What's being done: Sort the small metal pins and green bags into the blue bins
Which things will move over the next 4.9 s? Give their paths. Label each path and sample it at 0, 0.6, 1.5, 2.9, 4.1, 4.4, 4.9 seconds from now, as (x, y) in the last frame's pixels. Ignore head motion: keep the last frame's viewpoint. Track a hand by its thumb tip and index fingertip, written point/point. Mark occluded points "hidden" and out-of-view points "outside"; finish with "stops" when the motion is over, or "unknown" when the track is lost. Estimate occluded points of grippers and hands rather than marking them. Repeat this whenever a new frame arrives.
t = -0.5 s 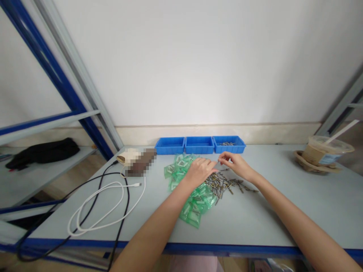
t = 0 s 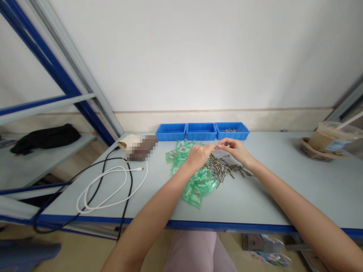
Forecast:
pile of small green bags: (192, 172) (192, 172) (192, 172) (184, 165) (173, 163) (170, 162) (169, 161)
pile of small metal pins: (223, 167) (223, 167) (223, 167) (219, 167) (217, 173) stops
small green bag: hidden hidden hidden hidden (188, 153) (194, 158) (182, 143)
left hand: (215, 149)/(213, 149) (217, 149)/(215, 149) (217, 149)/(214, 150) (201, 168)/(203, 148) (185, 160)/(190, 145) (188, 153)/(190, 150) (166, 148)/(177, 149)
right hand: (218, 145)/(218, 147) (220, 149)/(220, 149) (218, 149)/(215, 147) (210, 162)/(205, 151) (202, 162)/(198, 162) (203, 160)/(200, 160) (184, 140)/(185, 143)

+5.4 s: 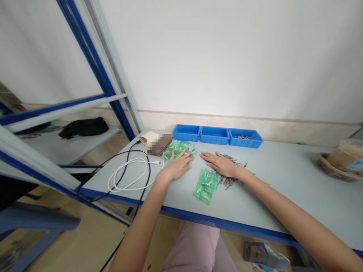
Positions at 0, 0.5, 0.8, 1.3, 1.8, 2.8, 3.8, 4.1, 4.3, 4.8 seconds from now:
pile of small green bags: (179, 151) (182, 157) (180, 156) (183, 157) (183, 157) (180, 152) (189, 165) (185, 159) (183, 157) (182, 152)
pile of small metal pins: (229, 170) (232, 170) (237, 167) (243, 166) (237, 160) (237, 158) (239, 160) (240, 158) (239, 156) (242, 158)
left hand: (192, 166)/(196, 158) (208, 183)/(208, 167) (199, 172)/(200, 163) (239, 190)/(228, 165) (241, 175)/(237, 155) (185, 149)/(187, 148) (195, 166)/(204, 157) (190, 157)/(198, 152) (186, 155)/(192, 149) (191, 180)/(185, 158)
right hand: (208, 164)/(201, 156) (224, 175)/(216, 162) (238, 164)/(231, 150) (257, 187)/(261, 165) (236, 162)/(236, 147) (222, 164)/(216, 156) (224, 163)/(217, 155) (222, 166)/(215, 159) (228, 160)/(222, 155) (215, 156)/(210, 150)

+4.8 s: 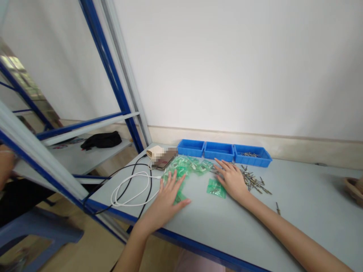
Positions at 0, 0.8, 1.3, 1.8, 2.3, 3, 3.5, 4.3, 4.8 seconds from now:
pile of small metal pins: (248, 179) (250, 181) (253, 180) (238, 175) stops
small metal pin: hidden hidden (221, 173) (224, 166) (226, 168) (226, 169) (216, 139) hidden hidden
left hand: (191, 200)/(187, 176) (212, 196)/(218, 183) (208, 175)/(206, 174) (222, 167)/(223, 170) (223, 167)/(223, 173) (223, 168)/(218, 176) (211, 155)/(209, 168) (219, 170)/(218, 171) (219, 170)/(218, 171)
right hand: (218, 175)/(214, 168) (225, 173)/(219, 169) (227, 171)/(223, 173) (229, 167)/(226, 167) (230, 169)/(227, 170) (227, 171)/(226, 175) (216, 139)/(216, 141) (222, 170)/(223, 173) (224, 171)/(222, 169)

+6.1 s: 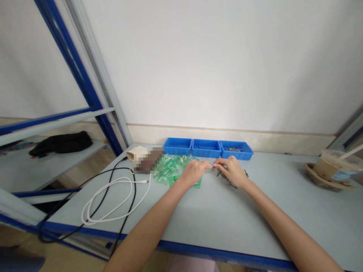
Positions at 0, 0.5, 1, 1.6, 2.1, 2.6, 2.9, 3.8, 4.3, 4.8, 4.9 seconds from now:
small metal pin: (212, 166) (207, 142) hidden hidden hidden hidden hidden hidden hidden hidden hidden
small metal pin: hidden hidden (206, 166) (212, 165) (214, 166) (212, 164) (207, 140) hidden hidden hidden hidden
left hand: (210, 167)/(207, 169) (197, 153)/(196, 166) (205, 166)/(204, 160) (210, 166)/(208, 167) (211, 168)/(208, 171) (208, 163)/(207, 170) (199, 154)/(199, 165) (214, 171)/(213, 171) (214, 168)/(212, 168) (214, 169)/(212, 170) (214, 168)/(210, 171)
right hand: (213, 164)/(213, 168) (208, 143)/(210, 148) (210, 166)/(210, 167) (215, 164)/(215, 167) (215, 167)/(215, 167) (214, 164)/(213, 166) (212, 141)/(210, 140) (217, 168)/(215, 169) (218, 166)/(217, 167) (217, 168)/(215, 168) (217, 169)/(215, 168)

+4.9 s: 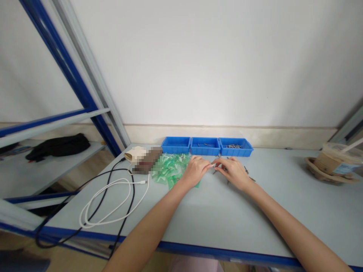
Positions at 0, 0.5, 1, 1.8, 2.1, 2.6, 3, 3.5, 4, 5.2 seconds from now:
small metal pin: (213, 165) (208, 139) hidden hidden hidden hidden hidden hidden hidden hidden
small metal pin: hidden hidden (268, 198) (243, 172) (211, 161) (214, 165) (213, 165) (213, 163) (209, 133) hidden
left hand: (213, 166)/(209, 169) (198, 153)/(198, 165) (206, 159)/(201, 170) (211, 167)/(206, 168) (210, 165)/(207, 165) (213, 165)/(213, 169) (211, 164)/(209, 171) (211, 163)/(209, 171) (196, 152)/(199, 163) (212, 167)/(210, 167)
right hand: (216, 167)/(214, 166) (213, 138)/(213, 137) (265, 195)/(263, 195) (242, 168)/(245, 172) (211, 159)/(212, 162) (216, 161)/(215, 166) (215, 163)/(214, 168) (216, 165)/(211, 166) (215, 132)/(217, 136) (213, 161)/(214, 165)

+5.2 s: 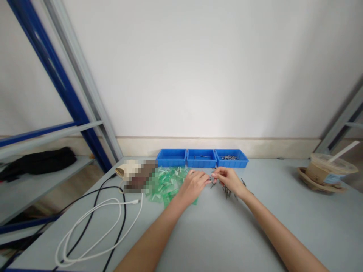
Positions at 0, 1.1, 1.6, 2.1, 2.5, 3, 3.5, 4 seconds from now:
small metal pin: (212, 176) (210, 179) (207, 180) (210, 181) (210, 178) (203, 166) hidden hidden
left hand: (210, 182)/(208, 182) (209, 179)/(209, 184) (205, 177)/(205, 185) (207, 177)/(204, 192) (207, 178)/(207, 186) (194, 166)/(194, 186) (206, 176)/(202, 188) (212, 192)/(209, 188)
right hand: (211, 175)/(213, 179) (212, 180)/(212, 183) (211, 183)/(209, 183) (210, 181)/(210, 184) (213, 179)/(205, 171) (206, 163)/(207, 170) (217, 187)/(215, 186) (221, 185)/(220, 185)

